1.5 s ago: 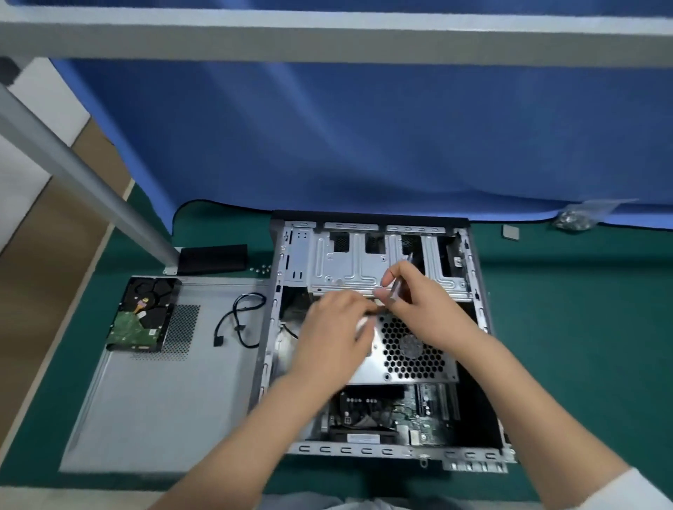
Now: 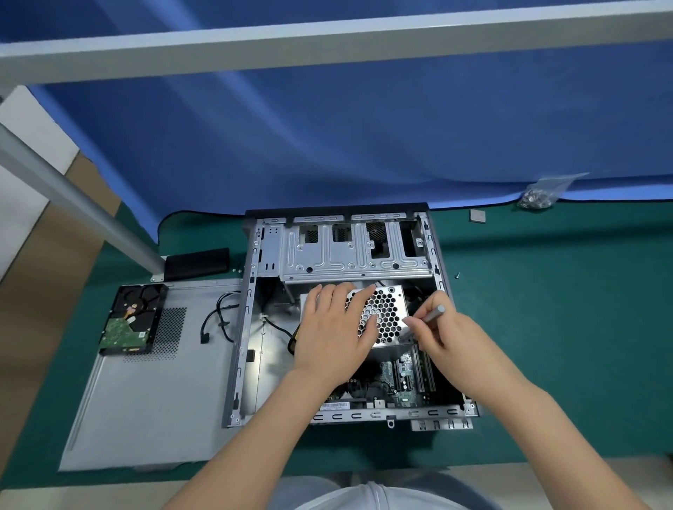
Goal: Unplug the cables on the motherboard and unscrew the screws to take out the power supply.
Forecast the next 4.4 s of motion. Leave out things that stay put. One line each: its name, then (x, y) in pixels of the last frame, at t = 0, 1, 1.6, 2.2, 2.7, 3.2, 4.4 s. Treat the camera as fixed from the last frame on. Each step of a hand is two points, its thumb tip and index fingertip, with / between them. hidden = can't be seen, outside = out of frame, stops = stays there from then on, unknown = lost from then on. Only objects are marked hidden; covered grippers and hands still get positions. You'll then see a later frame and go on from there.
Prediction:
left hand: (373, 312)/(367, 285) (373, 313)/(367, 286) (372, 313)/(367, 285) (409, 347)/(411, 319) (408, 343)/(407, 325) (408, 342)/(409, 324) (404, 337)/(405, 330)
right hand: (405, 318)/(419, 325) (392, 307)/(411, 316) (395, 298)/(406, 304) (398, 306)/(398, 307) (397, 297)/(390, 288) (396, 309)/(389, 296) (404, 310)/(393, 298)

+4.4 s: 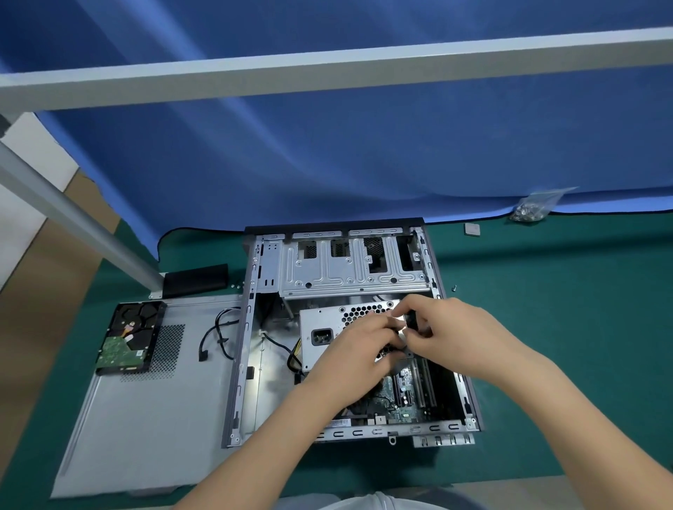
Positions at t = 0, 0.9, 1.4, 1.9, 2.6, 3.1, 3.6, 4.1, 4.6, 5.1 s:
gray power supply with attached wires: (353, 336) (352, 340) (352, 340) (352, 340) (352, 340) (352, 340) (352, 340) (352, 340) (346, 339) (345, 325)
slim silver screwdriver: hidden (436, 298) (358, 297) (296, 280) (311, 250) (310, 251) (330, 280) (319, 292) (334, 290) hidden
left hand: (403, 351)/(405, 344) (386, 325)/(382, 320) (340, 310)/(338, 310) (280, 299)/(287, 297) (231, 279)/(237, 279) (233, 276)/(236, 278) (298, 283)/(306, 283) (324, 291)/(331, 310) (331, 315)/(312, 292) (333, 371)/(306, 294)
right hand: (403, 325)/(392, 313) (408, 292)/(396, 307) (339, 314)/(339, 306) (283, 302)/(284, 299) (300, 283)/(302, 264) (294, 274)/(297, 263) (335, 281)/(333, 277) (333, 287)/(333, 283) (358, 379)/(354, 286) (353, 365)/(359, 275)

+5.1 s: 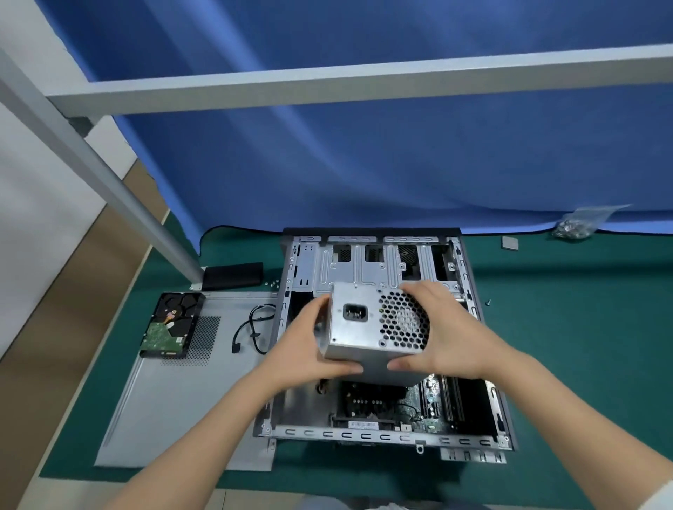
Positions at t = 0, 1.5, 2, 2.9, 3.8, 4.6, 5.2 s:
gray power supply with attached wires: (379, 328) (411, 271) (418, 278) (399, 282) stops
left hand: (365, 372)/(341, 295) (328, 344)/(326, 345) (323, 332)/(326, 332) (322, 357)/(325, 347) (342, 350)/(341, 344) (345, 354)/(346, 347) (341, 351)/(347, 343)
right hand: (387, 368)/(395, 281) (438, 276)/(425, 273) (443, 278)/(436, 281) (422, 280)/(419, 289) (423, 276)/(419, 286) stops

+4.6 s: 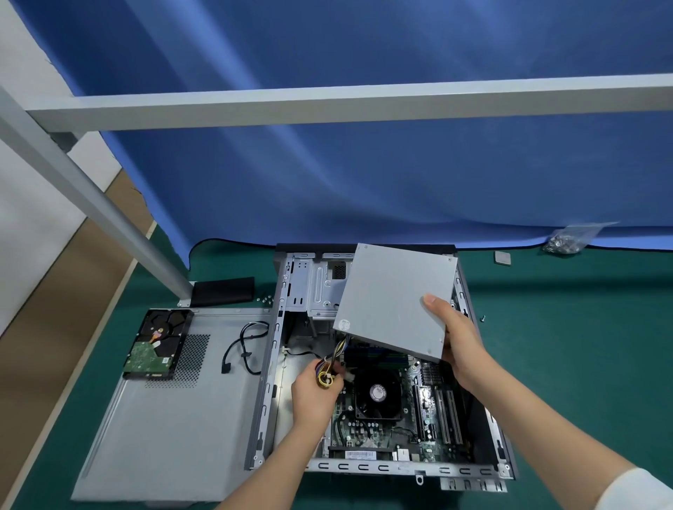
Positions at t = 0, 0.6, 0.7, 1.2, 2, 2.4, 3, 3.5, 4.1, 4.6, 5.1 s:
gray power supply with attached wires: (396, 301) (396, 300) (396, 300) (397, 301) (397, 301) (407, 299) (426, 300) (429, 302) (437, 304) (435, 314) (434, 318)
thin black cable: (300, 353) (300, 353) (300, 353) (300, 353) (300, 353) (300, 353) hidden hidden (311, 349) (315, 353) (316, 368)
left hand: (340, 376)/(341, 370) (336, 374)/(343, 366) (337, 378)/(343, 368) (347, 382)/(340, 361) (334, 368)/(319, 347) (326, 374)/(324, 347) (323, 370)/(326, 363) (327, 370)/(325, 356) (337, 375)/(328, 351) (332, 378)/(340, 366) (331, 377)/(335, 365)
right hand: (422, 298)/(417, 304) (424, 298)/(416, 304) (424, 297)/(416, 302) (422, 298)/(416, 305) (424, 299)/(416, 303) (431, 300)/(421, 303) (454, 302)/(439, 313) (456, 302)/(442, 310) (466, 305)/(456, 306) (468, 311)/(453, 311) (463, 315)/(450, 316)

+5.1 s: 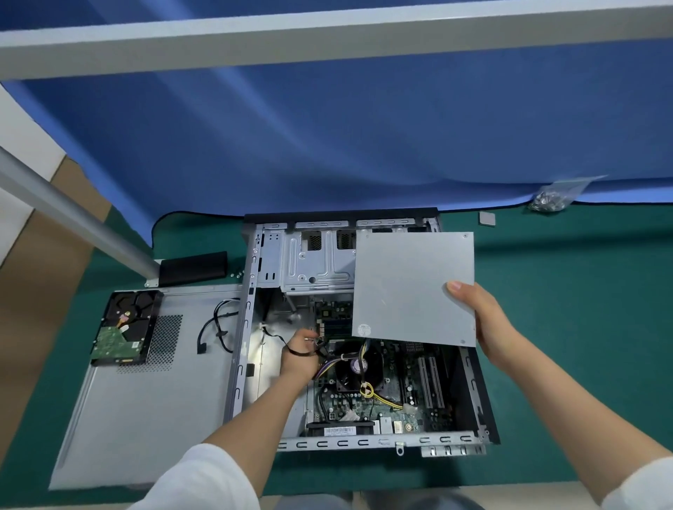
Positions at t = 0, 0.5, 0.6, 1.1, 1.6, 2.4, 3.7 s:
gray power supply with attached wires: (414, 287) (415, 289) (414, 288) (410, 255) (359, 206) (291, 222) (306, 240)
thin black cable: (288, 347) (285, 346) (284, 348) (304, 362) stops
left hand: (312, 351)/(316, 337) (297, 369)/(304, 354) (286, 374)/(292, 362) (296, 326)/(297, 337) (318, 230)/(271, 212) (256, 239)/(282, 230) (280, 253)/(306, 243)
right hand: (444, 284)/(432, 283) (441, 286)/(429, 284) (444, 285)/(429, 283) (451, 259)/(423, 258) (411, 218)/(370, 216) (348, 316)/(359, 325) (413, 248)/(352, 240)

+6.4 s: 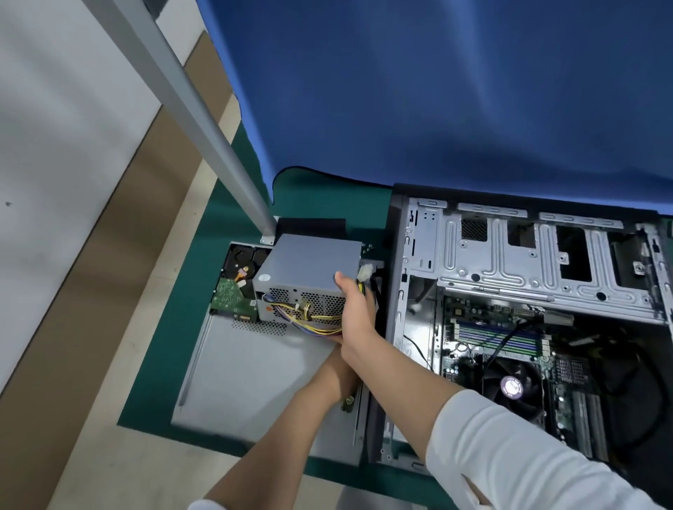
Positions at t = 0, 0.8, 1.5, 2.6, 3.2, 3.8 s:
gray power supply with attached wires: (309, 276) (307, 284) (306, 283) (300, 291) stops
left hand: (356, 360)/(367, 342) (309, 295)/(318, 316) (342, 296)/(284, 258) (440, 285)/(427, 252) (428, 333)/(448, 305) (470, 331)/(464, 322)
right hand: (334, 277)/(351, 283) (326, 304)/(342, 296) (326, 304)/(348, 294) (491, 277)/(474, 259) (515, 302)/(515, 290) (545, 319)/(526, 288)

